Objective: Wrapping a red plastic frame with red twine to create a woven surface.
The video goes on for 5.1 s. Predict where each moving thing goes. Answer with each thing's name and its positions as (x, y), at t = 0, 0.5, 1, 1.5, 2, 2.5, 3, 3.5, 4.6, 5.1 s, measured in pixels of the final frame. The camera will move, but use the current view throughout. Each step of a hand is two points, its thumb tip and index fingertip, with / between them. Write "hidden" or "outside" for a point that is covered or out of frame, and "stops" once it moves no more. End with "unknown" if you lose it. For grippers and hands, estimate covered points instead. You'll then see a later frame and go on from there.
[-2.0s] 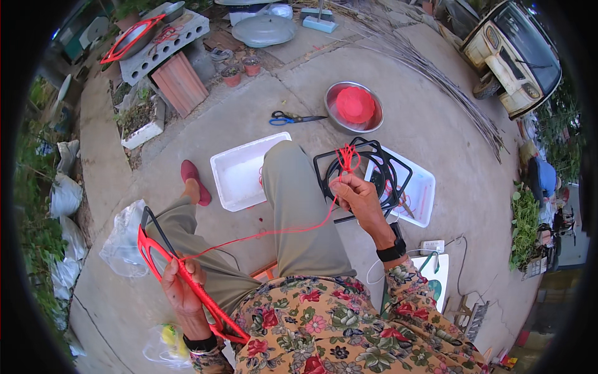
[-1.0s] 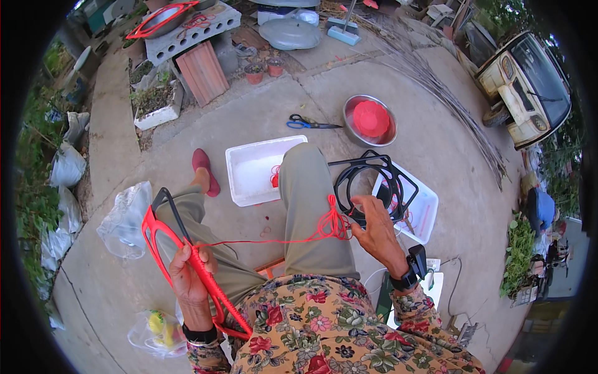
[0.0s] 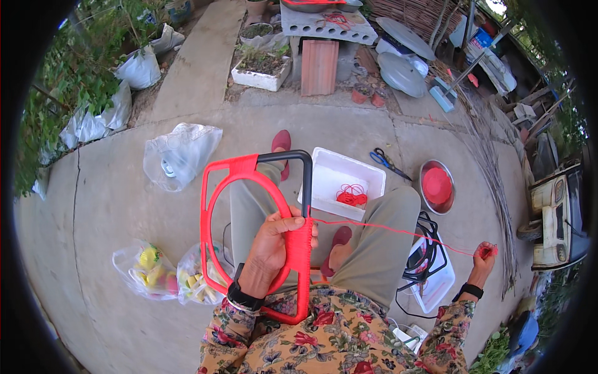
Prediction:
small bundle of red twine: (487, 250) (310, 225) (312, 226) (314, 228) (272, 218) (268, 225) (278, 221) (322, 220) (515, 256) (492, 274)
left hand: (297, 218)/(298, 214) (300, 222)/(305, 214) (301, 215)/(304, 206) (286, 216)/(291, 214) (282, 221)/(283, 215) (282, 229)/(283, 223) (279, 228)/(285, 212) (292, 218)/(282, 188) (317, 236)/(318, 221) (310, 233)/(311, 222)
right hand: (492, 241)/(490, 240) (329, 216)/(319, 203) (311, 215)/(315, 209) (330, 224)/(315, 209) (319, 231)/(308, 222) (299, 237)/(290, 212) (304, 234)/(302, 220) (344, 240)/(337, 223) (506, 270)/(506, 262) (495, 271)/(493, 271)

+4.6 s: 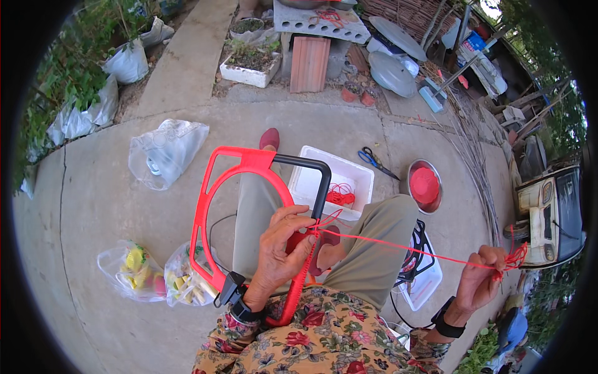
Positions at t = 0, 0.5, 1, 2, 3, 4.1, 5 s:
red twine-wrapped plastic frame: (258, 230) (250, 234) (255, 235) (255, 230) (249, 238) (221, 200) (235, 130)
small bundle of red twine: (509, 260) (483, 275) (335, 234) (343, 223) (370, 282) (346, 294) (346, 294)
left hand: (313, 237)/(315, 223) (306, 234)/(308, 223) (302, 233)/(304, 228) (311, 237)/(315, 221) (291, 214)/(299, 222) (216, 183)/(228, 187) (234, 156)/(238, 163)
right hand: (500, 273)/(500, 265) (486, 272)/(484, 272) (355, 233)/(340, 227) (338, 246)/(341, 262) (378, 304)/(377, 301) (393, 204)/(387, 202) (368, 160)/(368, 155)

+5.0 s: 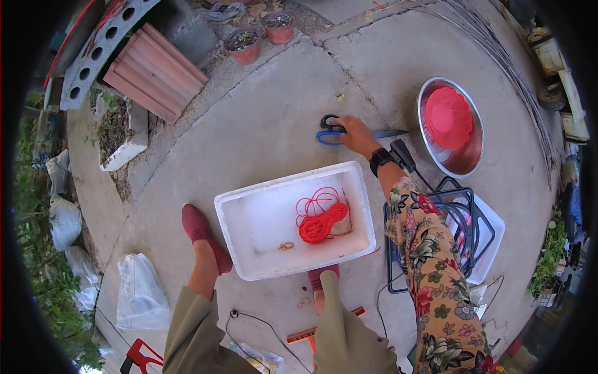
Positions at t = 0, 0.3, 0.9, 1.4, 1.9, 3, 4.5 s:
red twine-wrapped plastic frame: (142, 359) (141, 357) (149, 371) outside outside outside outside
blue and black scissors: (355, 133) (353, 133) (351, 111) (328, 203) (333, 239) (340, 244) outside
right hand: (341, 131)/(336, 122) (338, 135)/(336, 125) (352, 116)/(355, 103) (333, 211)/(330, 205) (344, 279)/(334, 278) (336, 264)/(347, 265) outside

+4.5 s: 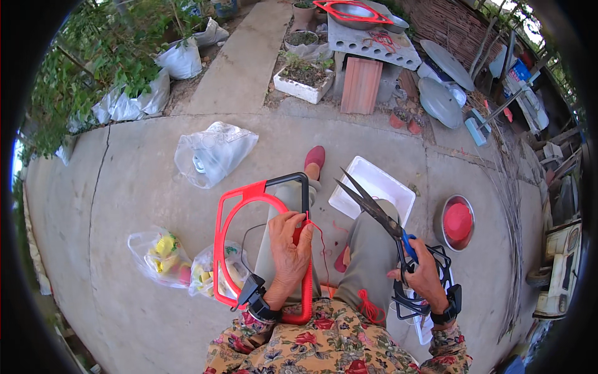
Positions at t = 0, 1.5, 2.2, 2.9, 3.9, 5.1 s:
blue and black scissors: (388, 223) (371, 230) (372, 232) (371, 235) (363, 240) (367, 240)
left hand: (311, 227)/(303, 216) (287, 222)/(288, 225) (290, 222)/(289, 224) (291, 223)/(290, 223) (291, 221)/(289, 222) (293, 218)/(292, 220)
right hand: (388, 277)/(406, 244) (391, 273)/(404, 239) (394, 273)/(406, 242) (404, 268)/(406, 239) (391, 273)/(394, 251) (396, 268)/(396, 251)

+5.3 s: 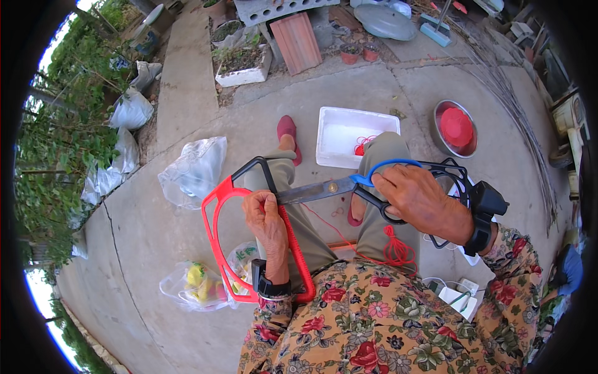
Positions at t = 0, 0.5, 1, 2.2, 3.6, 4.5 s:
red twine-wrapped plastic frame: (252, 232) (251, 230) (251, 231) (251, 219) (248, 207) (253, 232)
blue and black scissors: (344, 186) (345, 184) (347, 190) (370, 139) (358, 141) (359, 139)
left hand: (270, 196)/(271, 200) (272, 195)/(272, 197) (275, 197)/(274, 199) (266, 210)/(246, 196) (257, 208)/(234, 201) (247, 229)/(236, 222)
right hand: (392, 205)/(383, 183) (390, 202)/(384, 184) (395, 212)/(387, 193) (389, 157)/(394, 153) (379, 149)/(378, 144) (407, 149)/(402, 146)

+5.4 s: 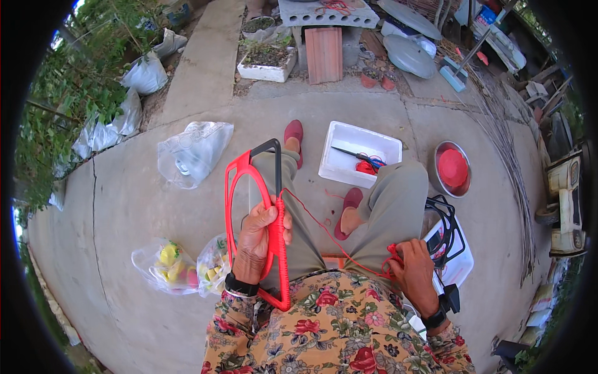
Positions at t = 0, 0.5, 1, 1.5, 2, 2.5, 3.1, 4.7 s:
red twine-wrapped plastic frame: (256, 223) (230, 205) (250, 206) (268, 200) (267, 204) (262, 205) (271, 196) (283, 187)
small bundle of red twine: (393, 259) (436, 226) (357, 202) (375, 209) (377, 224) (371, 173) (316, 200) hidden
left hand: (269, 208)/(278, 203) (309, 214)/(305, 199) (324, 217)/(321, 205) (327, 200)/(324, 196) (324, 201)/(323, 199) (320, 199)/(322, 198) (325, 203)/(330, 192) (335, 210)/(335, 189)
right hand: (396, 261)/(401, 252) (443, 214)/(436, 210) (348, 201)/(342, 204) (366, 203)/(360, 203) (362, 222)/(358, 212) (370, 172)/(360, 163) (333, 206)/(319, 190) (329, 200)/(333, 193)

